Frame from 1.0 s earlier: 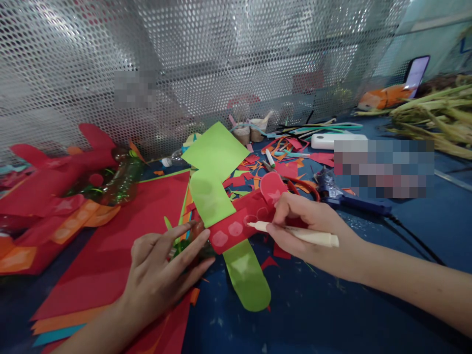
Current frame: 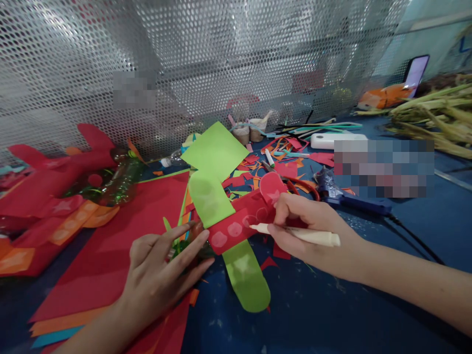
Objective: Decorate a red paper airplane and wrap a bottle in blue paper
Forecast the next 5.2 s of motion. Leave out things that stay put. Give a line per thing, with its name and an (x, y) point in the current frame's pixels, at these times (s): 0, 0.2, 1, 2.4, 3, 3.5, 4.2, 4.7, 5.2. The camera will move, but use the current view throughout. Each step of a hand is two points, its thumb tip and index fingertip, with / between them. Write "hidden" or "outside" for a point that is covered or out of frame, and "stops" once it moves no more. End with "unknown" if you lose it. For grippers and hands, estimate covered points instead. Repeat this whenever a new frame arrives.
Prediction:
white marker pen: (295, 234) (294, 234) (295, 234) (293, 227) (293, 226) (298, 223) (298, 222) (294, 226) (294, 226)
right hand: (270, 230)/(292, 234) (271, 229)/(291, 235) (272, 228)/(291, 232) (263, 222)/(285, 226) (263, 223)/(285, 224) (267, 220)/(289, 222) (271, 217)/(291, 220) (266, 221)/(287, 223) (265, 224)/(286, 227)

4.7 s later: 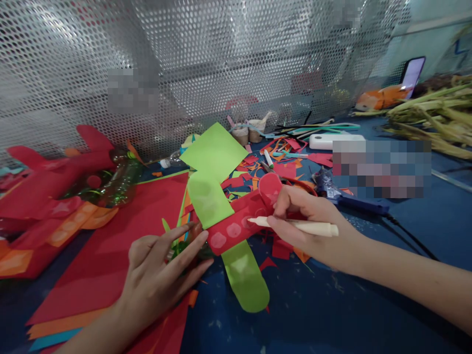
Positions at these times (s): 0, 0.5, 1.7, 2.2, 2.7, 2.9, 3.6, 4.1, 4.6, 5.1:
right hand: (265, 222)/(286, 224) (264, 225)/(285, 227) (269, 218)/(289, 221) (271, 215)/(291, 218) (272, 217)/(292, 219) (274, 216)/(293, 219) (273, 218)/(292, 221) (271, 218)/(289, 220) (269, 221)/(290, 223) (267, 221)/(287, 222)

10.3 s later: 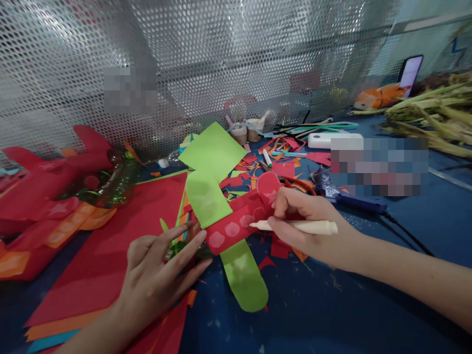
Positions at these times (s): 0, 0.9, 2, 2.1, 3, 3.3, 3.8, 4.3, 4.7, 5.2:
white marker pen: (294, 226) (295, 224) (292, 226) (291, 225) (293, 223) (309, 199) (302, 209) (299, 209) (299, 211) (298, 212)
right hand: (268, 225)/(288, 225) (272, 222)/(290, 221) (265, 225)/(285, 225) (266, 226)/(286, 226) (264, 220)/(284, 221) (282, 186)/(293, 198) (271, 203)/(294, 206) (271, 204)/(293, 207) (269, 206)/(291, 208) (268, 210)/(291, 211)

